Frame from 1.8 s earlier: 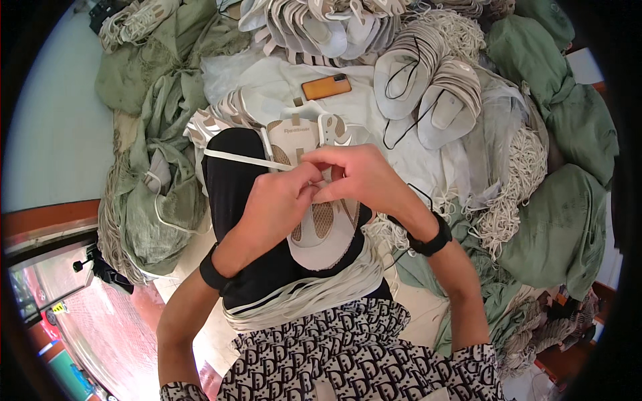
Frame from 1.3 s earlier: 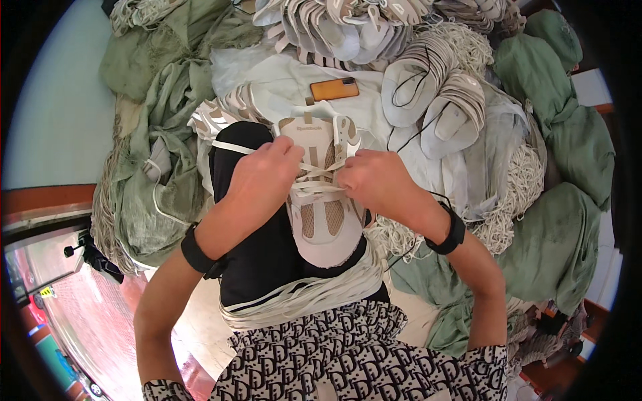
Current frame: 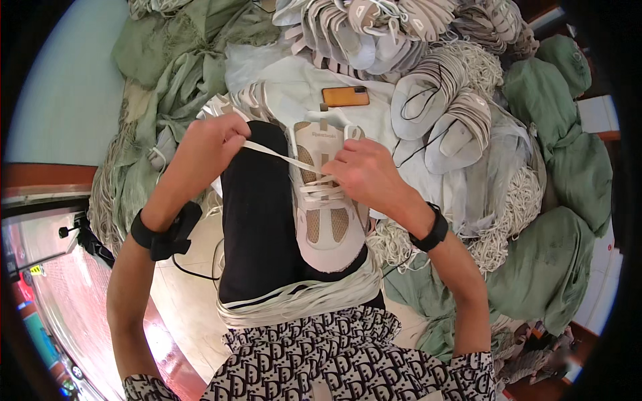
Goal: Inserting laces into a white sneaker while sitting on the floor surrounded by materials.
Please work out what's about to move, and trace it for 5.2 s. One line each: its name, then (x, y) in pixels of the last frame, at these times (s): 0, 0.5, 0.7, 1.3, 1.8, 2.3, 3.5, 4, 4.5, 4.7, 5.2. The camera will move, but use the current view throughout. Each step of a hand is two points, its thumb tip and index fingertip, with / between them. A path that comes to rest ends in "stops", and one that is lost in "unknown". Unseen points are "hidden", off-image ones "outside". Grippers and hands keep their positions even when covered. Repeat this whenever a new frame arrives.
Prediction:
white and beige sneaker upper: (327, 194) (328, 196) (329, 195) (329, 195) (329, 195) (337, 194) (334, 200) (334, 198) (336, 197) (338, 204) (331, 198)
flat white shoelace: (319, 180) (322, 188) (322, 185) (322, 187) (324, 184) (335, 183) (336, 204) (330, 199) (329, 192) (339, 200) (328, 197)
left hand: (235, 147)/(237, 138) (292, 187)/(294, 186) (248, 141)/(250, 146) (295, 180)/(296, 175) (236, 162)/(239, 159) (240, 164)/(249, 157) (320, 274)/(333, 258) (317, 274)/(330, 256) (333, 209)/(335, 206) (322, 200)/(321, 195) (274, 188)/(286, 176)
right hand: (345, 173)/(333, 169) (351, 173)/(345, 164) (349, 168)/(344, 158) (371, 177)/(374, 183) (415, 149)/(416, 154) (436, 144)/(432, 155) (441, 138)/(436, 147) (413, 156)/(413, 152) (351, 194)/(347, 175) (352, 191)/(349, 171) (380, 186)/(375, 187)

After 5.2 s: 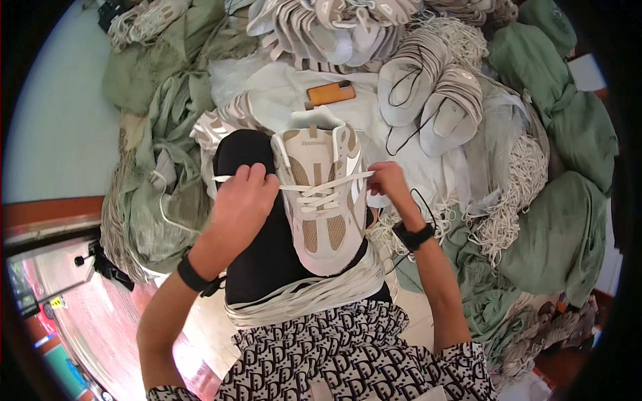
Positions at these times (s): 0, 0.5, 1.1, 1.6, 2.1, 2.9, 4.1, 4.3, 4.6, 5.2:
white and beige sneaker upper: (321, 194) (319, 198) (317, 200) (283, 213) (351, 184) (331, 189) (316, 197) (313, 199) (314, 200) (320, 210)
flat white shoelace: (318, 193) (316, 196) (316, 197) (282, 212) (352, 181) (332, 188) (294, 193) (298, 197) (303, 204) (304, 213)
left hand: (260, 193)/(269, 180) (223, 201)/(227, 191) (123, 183)/(128, 162) (53, 227)/(52, 226) (249, 224)/(262, 205) (278, 247)/(279, 228) (246, 164)/(252, 157) (278, 180)/(277, 177) (283, 193)/(282, 190) (287, 205)/(289, 201)
right hand: (372, 176)/(368, 177) (491, 145)/(481, 123) (539, 148)/(532, 134) (586, 180)/(584, 171) (569, 179)/(567, 169) (484, 142)/(477, 134) (305, 191)/(303, 187) (309, 201)/(306, 196) (310, 203)/(306, 197) (312, 216)/(309, 205)

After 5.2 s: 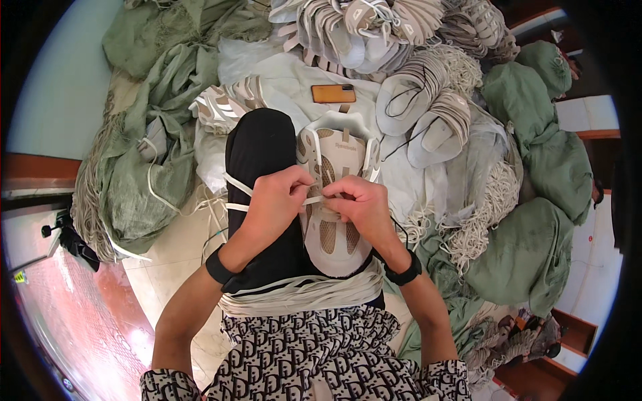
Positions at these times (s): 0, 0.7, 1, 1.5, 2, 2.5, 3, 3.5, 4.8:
white and beige sneaker upper: (337, 198) (336, 193) (339, 195) (332, 194) (338, 188) (333, 190) (337, 195) (350, 193) (337, 186)
flat white shoelace: (321, 199) (322, 197) (325, 208) (327, 199) (338, 195) (336, 199) (334, 196) (346, 192) (336, 184)
left hand: (304, 190)/(306, 186) (306, 187)/(308, 183) (308, 197)/(317, 186) (310, 190)/(302, 192) (343, 174)/(341, 170) (344, 180)/(345, 182) (317, 187)/(314, 190) (280, 135)/(300, 140) (321, 183)/(320, 179)
right hand: (329, 203)/(327, 192) (331, 200)/(327, 190) (328, 201)/(325, 193) (360, 196)/(354, 181) (358, 194)/(359, 192) (357, 194)/(360, 194) (354, 187)/(349, 168) (366, 182)/(359, 180) (351, 181)/(344, 170)

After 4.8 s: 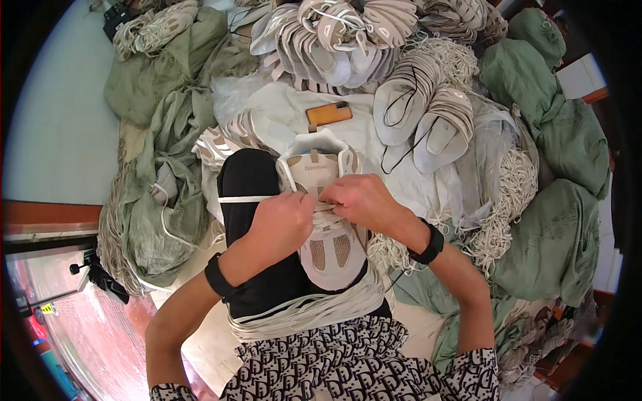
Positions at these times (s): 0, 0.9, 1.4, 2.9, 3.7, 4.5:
left hand: (307, 213)/(305, 209) (289, 207)/(294, 192) (303, 212)/(308, 196) (297, 205)/(299, 200) (251, 204)/(272, 206) (60, 213)/(61, 209)
right hand: (339, 205)/(330, 196) (390, 160)/(386, 142) (356, 214)/(350, 206) (372, 186)/(371, 180) (409, 173)/(401, 164) (551, 148)/(548, 144)

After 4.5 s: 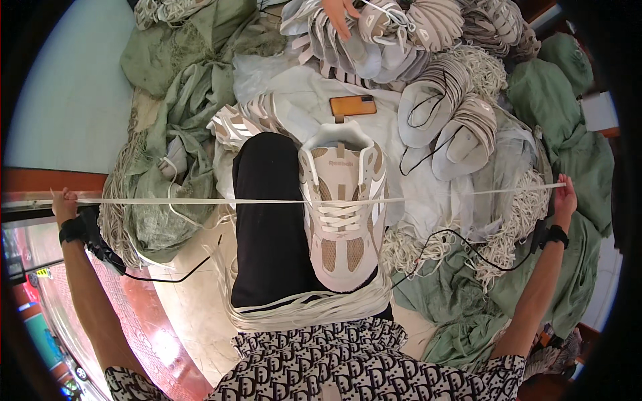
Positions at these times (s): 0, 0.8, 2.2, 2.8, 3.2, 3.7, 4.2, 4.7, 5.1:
flat white shoelace: (339, 211) (328, 212) (343, 214) (343, 219) (347, 218) (346, 223) (339, 221) (344, 213) (333, 208)
left hand: (63, 180)/(65, 177) (303, 196)/(306, 191) (328, 204)/(324, 200) (348, 195)/(349, 193) (350, 195)/(348, 194) (352, 197)/(351, 196) (351, 196)/(348, 198) (270, 192)/(271, 200) (174, 128)/(191, 131)
right hand: (568, 177)/(565, 173) (337, 220)/(327, 199) (368, 206)/(368, 201) (364, 205)/(368, 203) (367, 206)/(372, 205) (360, 203)/(367, 201) (366, 206)/(368, 196) (357, 212)/(353, 187) (432, 156)/(421, 159)

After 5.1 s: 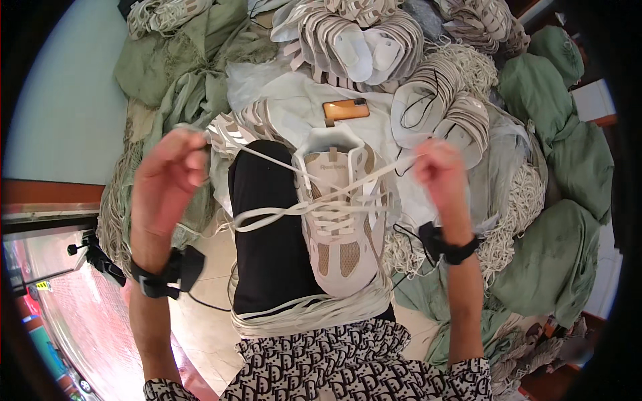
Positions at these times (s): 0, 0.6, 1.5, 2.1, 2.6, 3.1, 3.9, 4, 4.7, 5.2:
white and beige sneaker upper: (336, 213) (340, 208) (338, 210) (332, 213) (335, 211) (336, 214) (346, 209) (322, 228) (339, 212) (337, 215)
flat white shoelace: (331, 211) (336, 206) (335, 208) (327, 211) (331, 207) (324, 213) (348, 203) (323, 223) (336, 211) (335, 215)
left hand: (172, 137)/(188, 140) (280, 201)/(287, 189) (291, 196)/(291, 184) (186, 187)/(187, 183) (260, 178)/(262, 157) (155, 108)/(175, 105) (58, 151)/(59, 144) (53, 157)/(55, 149) (320, 194)/(326, 187) (319, 193)/(322, 191)
right hand: (426, 156)/(416, 159) (466, 155)/(473, 137) (379, 211)/(372, 198) (374, 192)/(367, 174) (396, 173)/(392, 171) (326, 184)/(309, 166) unknown

